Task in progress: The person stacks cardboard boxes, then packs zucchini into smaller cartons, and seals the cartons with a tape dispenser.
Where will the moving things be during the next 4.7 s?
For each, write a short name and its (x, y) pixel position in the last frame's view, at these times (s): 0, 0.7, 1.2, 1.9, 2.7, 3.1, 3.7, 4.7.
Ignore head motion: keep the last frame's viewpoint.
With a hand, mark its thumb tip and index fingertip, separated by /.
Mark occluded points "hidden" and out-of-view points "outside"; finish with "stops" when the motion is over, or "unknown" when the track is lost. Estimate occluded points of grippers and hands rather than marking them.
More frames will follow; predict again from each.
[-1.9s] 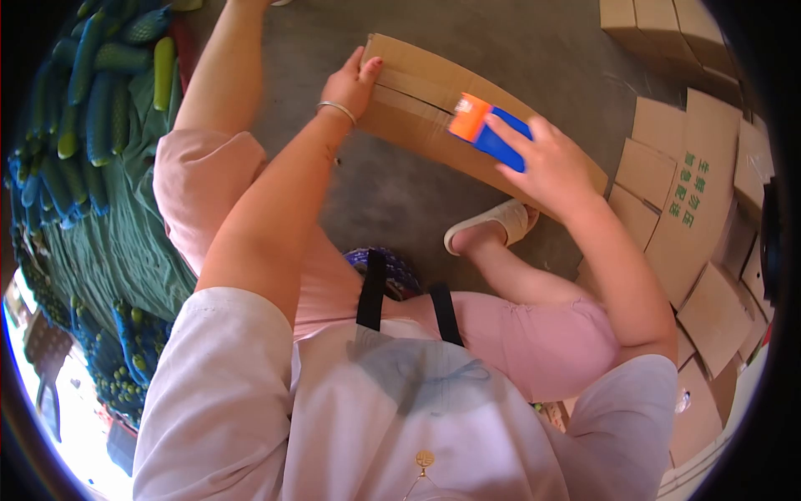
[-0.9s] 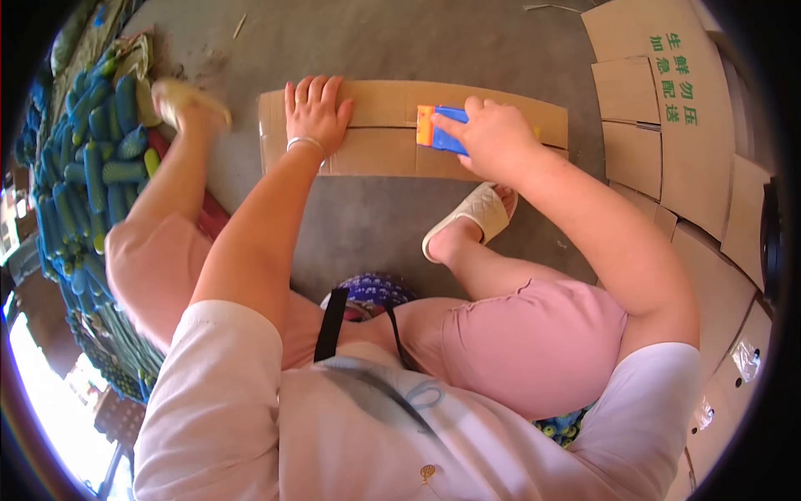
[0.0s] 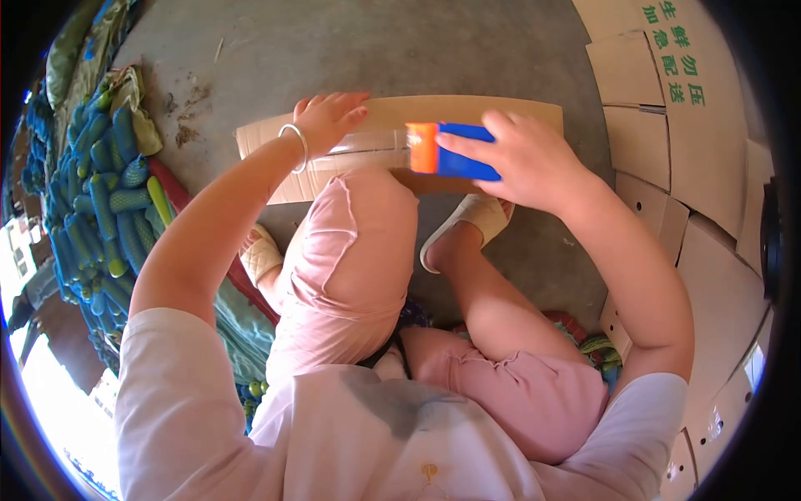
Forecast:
blue and orange tape dispenser: (456, 149) (593, 159) (438, 137) (456, 135) (446, 131) (480, 94) (579, 252) (531, 221)
long cardboard carton with green print: (400, 144) (415, 140) (288, 141) (292, 135) (287, 153) (330, 125) (397, 130) (436, 163)
left hand: (363, 113)/(362, 97) (369, 120)/(360, 94) (294, 113)/(288, 97) (334, 106)/(327, 87) (179, 155)/(170, 154) (201, 181)/(197, 193) (365, 159)/(343, 94) (479, 78)/(467, 82)
right hand: (487, 175)/(447, 140) (610, 182)/(588, 149) (466, 157)/(436, 127) (482, 157)/(453, 127) (457, 163)/(452, 117) (482, 126)/(488, 80) (575, 255)/(612, 234) (516, 253)/(543, 206)

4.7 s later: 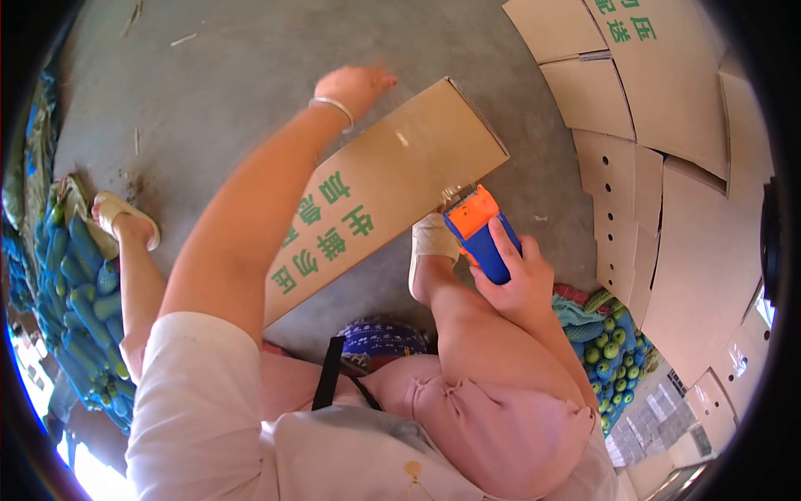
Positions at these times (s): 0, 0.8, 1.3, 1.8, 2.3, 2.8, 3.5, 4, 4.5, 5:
blue and orange tape dispenser: (483, 233) (416, 138) (341, 39) (373, 100) (396, 140) (513, 172) (506, 185) (506, 204) (432, 110) (433, 123)
long cardboard carton with green print: (369, 194) (282, 179) (229, 117) (244, 90) (249, 96) (303, 164) (328, 193) (368, 200) (298, 176) (270, 182)
left hand: (387, 87)/(377, 94) (344, 183)/(331, 105) (289, 122)/(268, 38) (272, 104)/(261, 26) (277, 108)/(262, 30) (353, 178)/(355, 115) (398, 196)/(388, 140) (428, 124)/(419, 125) (218, 238)/(192, 210) (259, 241)/(202, 205)
right hand: (477, 268)/(491, 216) (409, 168)/(422, 110) (341, 78)/(352, 26) (372, 117)/(378, 76) (380, 121)/(396, 93) (522, 164)/(539, 133) (516, 197)/(544, 146) (512, 215)/(540, 172) (441, 130)/(474, 68) (429, 131)/(456, 79)

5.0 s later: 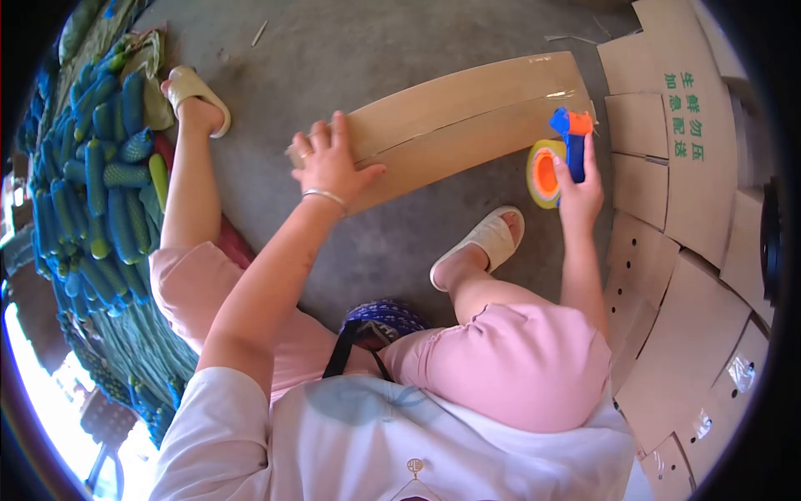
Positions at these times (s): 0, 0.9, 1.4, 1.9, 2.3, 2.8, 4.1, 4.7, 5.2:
blue and orange tape dispenser: (561, 155) (441, 271) (426, 259) (479, 263) (459, 260) (464, 267) (400, 147) (397, 122) (434, 190)
long cardboard carton with green print: (444, 128) (465, 190) (465, 190) (465, 190) (465, 190) (491, 183) (462, 157) (435, 101) (413, 72)
left hand: (369, 176)/(335, 115) (420, 207)/(422, 203) (416, 185)/(432, 201) (376, 97)/(377, 94) (454, 193)/(450, 208) (417, 146)/(412, 146) (388, 209)/(368, 149) (357, 143)/(343, 80) (344, 133)/(327, 55)
right hand: (558, 159)/(587, 135) (445, 308)/(450, 254) (425, 294)/(434, 244) (468, 295)/(506, 244) (448, 296)/(477, 247) (454, 297)/(475, 254) (384, 160)/(412, 115) (384, 151)/(407, 101) (422, 214)/(439, 175)

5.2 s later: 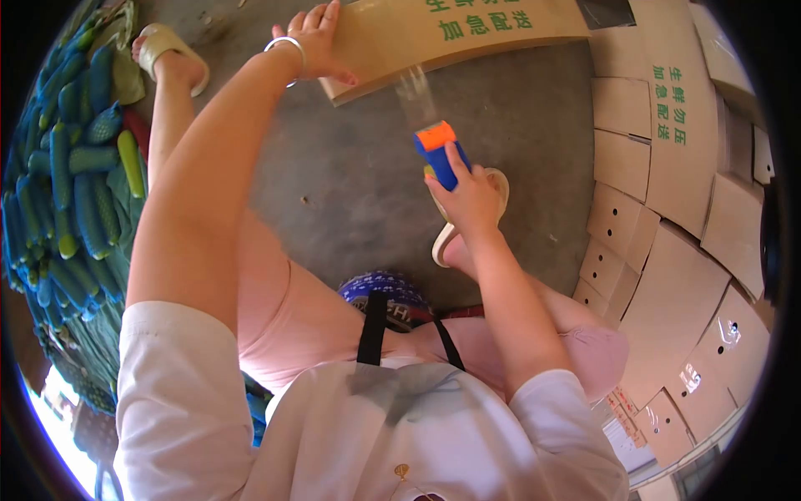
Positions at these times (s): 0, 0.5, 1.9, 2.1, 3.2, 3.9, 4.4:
blue and orange tape dispenser: (442, 155) (421, 129) (528, 111) (501, 77) (620, 258) hidden hidden
long cardboard carton with green print: (444, 35) (470, 33) (519, 102) (436, 87) outside stops
long cardboard carton of netted zucchini: (670, 113) (670, 113) (670, 113) (670, 113) (699, 172) (604, 130) (516, 67)
left hand: (349, 94)/(337, 13) (347, 95)/(341, 11) (394, 199)/(378, 120) (387, 258)/(377, 190) unknown
right hand: (429, 179)/(448, 140) (408, 123)/(420, 108) (561, 123)/(539, 106) (540, 81)/(511, 61) (617, 268)/(635, 249) (681, 206)/(686, 193) (611, 150)/(618, 127)

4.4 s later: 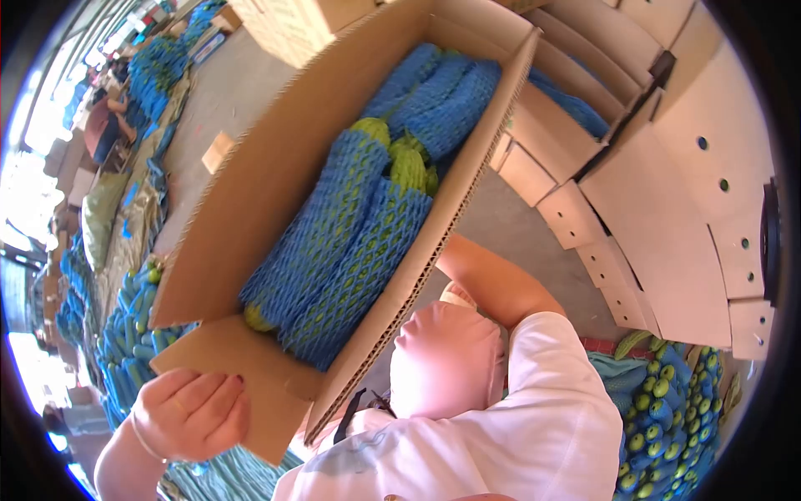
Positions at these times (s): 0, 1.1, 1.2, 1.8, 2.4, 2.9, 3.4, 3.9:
blue and orange tape dispenser: hidden (519, 245) (497, 192) (448, 212) (387, 251) (396, 288) (481, 255) (443, 280)
long cardboard carton of netted zucchini: (350, 219) (374, 268) (386, 264) (378, 289) (376, 289) (378, 295) (376, 292) (369, 292)
left hand: (225, 402)/(233, 403) (289, 333)/(289, 330) (303, 327)/(304, 324) (333, 351)/(310, 328) (315, 343)/(303, 342) (321, 327)/(307, 322) (362, 327)/(347, 293) (360, 326)/(347, 294)
right hand: (381, 226)/(375, 210) (514, 254)/(520, 215) (498, 206)/(501, 167) (448, 224)/(455, 187) (407, 248)/(378, 236) (388, 279)/(392, 270) (489, 243)/(481, 243) (438, 272)/(449, 240)

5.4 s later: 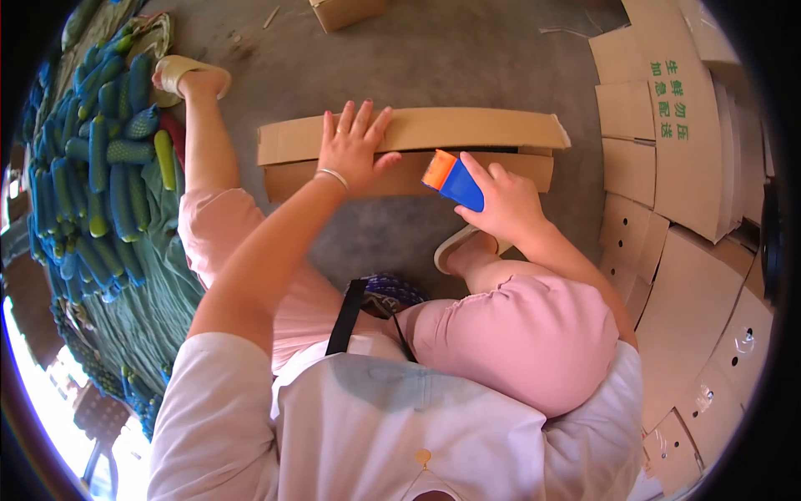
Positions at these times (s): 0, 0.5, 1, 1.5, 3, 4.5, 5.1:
blue and orange tape dispenser: (457, 183) (490, 140) (546, 134) (547, 142) (421, 119) (560, 175) (492, 142)
long cardboard carton of netted zucchini: (411, 150) (407, 147) (424, 148) (423, 149) (454, 113) (481, 132) (465, 127)
left hand: (396, 154)/(384, 108) (344, 136)/(329, 106) (307, 134)/(274, 116) (303, 135)/(274, 116) (385, 94)/(395, 104) (409, 88)/(383, 64) (391, 84)/(388, 62)
right hand: (466, 212)/(466, 158) (498, 170)/(501, 116) (573, 118)/(560, 119) (578, 136)/(562, 121) (446, 157)/(419, 102) (572, 204)/(563, 162) (501, 168)/(493, 129)

